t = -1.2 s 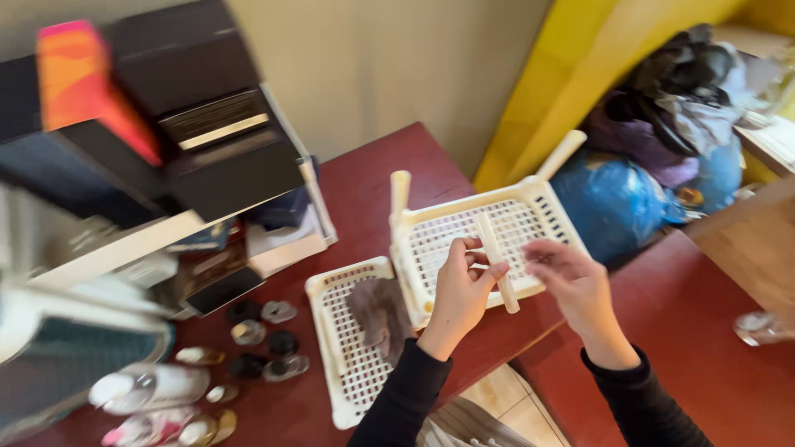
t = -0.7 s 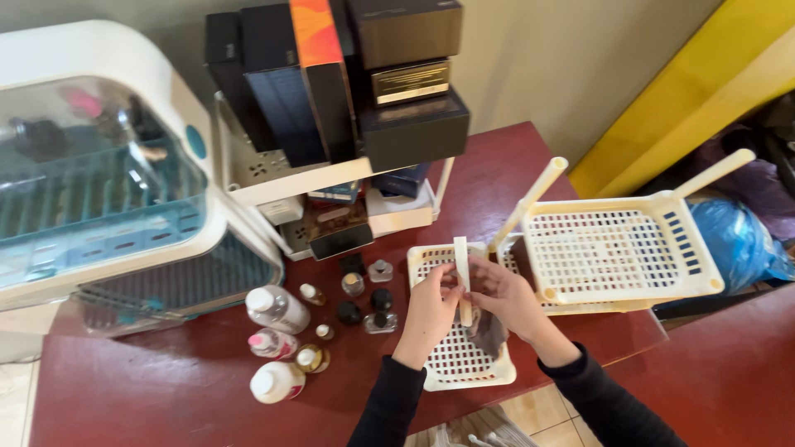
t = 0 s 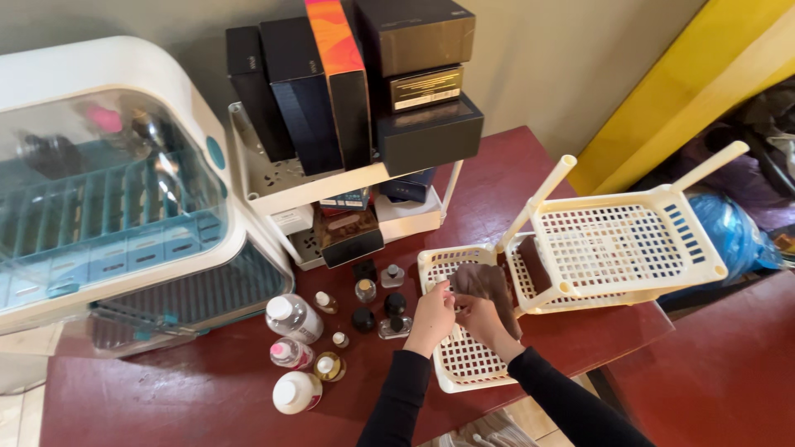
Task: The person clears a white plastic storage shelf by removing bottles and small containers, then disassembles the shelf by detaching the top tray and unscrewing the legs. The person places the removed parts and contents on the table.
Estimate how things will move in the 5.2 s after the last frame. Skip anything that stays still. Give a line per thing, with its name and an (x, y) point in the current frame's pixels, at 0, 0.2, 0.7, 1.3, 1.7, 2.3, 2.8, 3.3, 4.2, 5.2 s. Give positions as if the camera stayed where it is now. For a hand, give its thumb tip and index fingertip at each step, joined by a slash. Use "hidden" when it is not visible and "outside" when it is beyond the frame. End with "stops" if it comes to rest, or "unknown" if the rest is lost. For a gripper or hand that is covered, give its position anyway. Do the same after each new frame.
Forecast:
white plastic shelf leg: (551, 183) (551, 183) (551, 183) (566, 176) (568, 178) (567, 180) (565, 180) (563, 181) (502, 219) (456, 319)
left hand: (450, 296)/(447, 281) (457, 280)/(459, 277) (536, 220)/(524, 200) (566, 185)/(569, 165) (569, 186)/(562, 175) (562, 188)/(569, 174) (571, 192)/(569, 165) (575, 185)/(556, 180) (518, 224)/(506, 221) (458, 279)/(452, 266)
right hand: (454, 317)/(453, 299) (462, 302)/(460, 289) (569, 211)/(570, 202) (544, 224)/(545, 201) (544, 225)/(549, 201) (544, 225)/(550, 203) (543, 227)/(549, 205) (545, 225)/(548, 199) (541, 221)/(544, 195) (483, 277)/(473, 258)

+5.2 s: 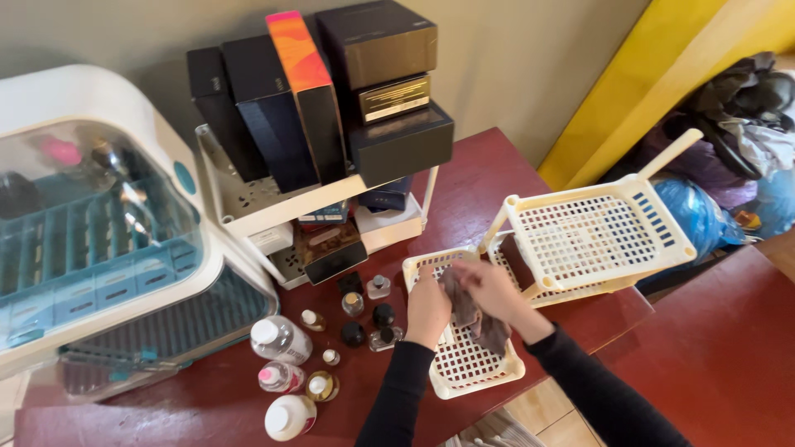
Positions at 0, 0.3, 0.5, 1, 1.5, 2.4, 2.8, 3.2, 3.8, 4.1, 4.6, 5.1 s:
white plastic shelf leg: (670, 154) (670, 154) (670, 154) (670, 154) (686, 142) (684, 142) (691, 139) (690, 139) (653, 143) (583, 182) (452, 280) (443, 307)
left hand: (441, 285)/(434, 273) (557, 242)/(544, 206) (629, 234)/(606, 193) (660, 166)/(645, 138) (673, 156)/(679, 130) (661, 162)/(662, 149) (680, 158)/(672, 139) (677, 156)/(663, 149) (656, 154)/(638, 146) (585, 191)/(559, 172) (458, 282)/(435, 264) (440, 308)/(430, 290)
right hand: (465, 281)/(454, 263) (602, 215)/(599, 197) (682, 193)/(687, 177) (654, 181)/(661, 168) (637, 186)/(637, 178) (634, 185)/(632, 181) (634, 187)/(634, 180) (631, 188)/(633, 181) (643, 180)/(642, 166) (639, 182)/(643, 164) (502, 265)/(494, 249) (462, 321)/(444, 303)

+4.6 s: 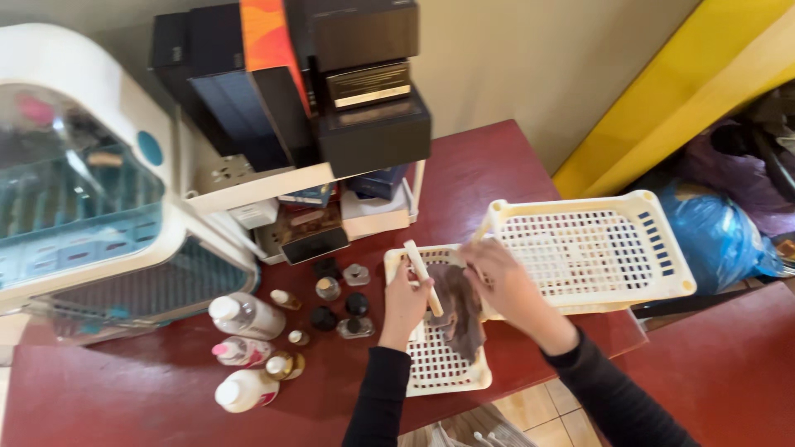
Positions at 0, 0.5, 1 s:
white plastic shelf leg: (424, 278) (414, 303) (420, 305)
left hand: (431, 280)/(412, 259) (414, 303)/(407, 283) (497, 279)/(499, 255)
right hand: (468, 272)/(461, 254) (431, 320)/(416, 299) (507, 286)/(501, 261)

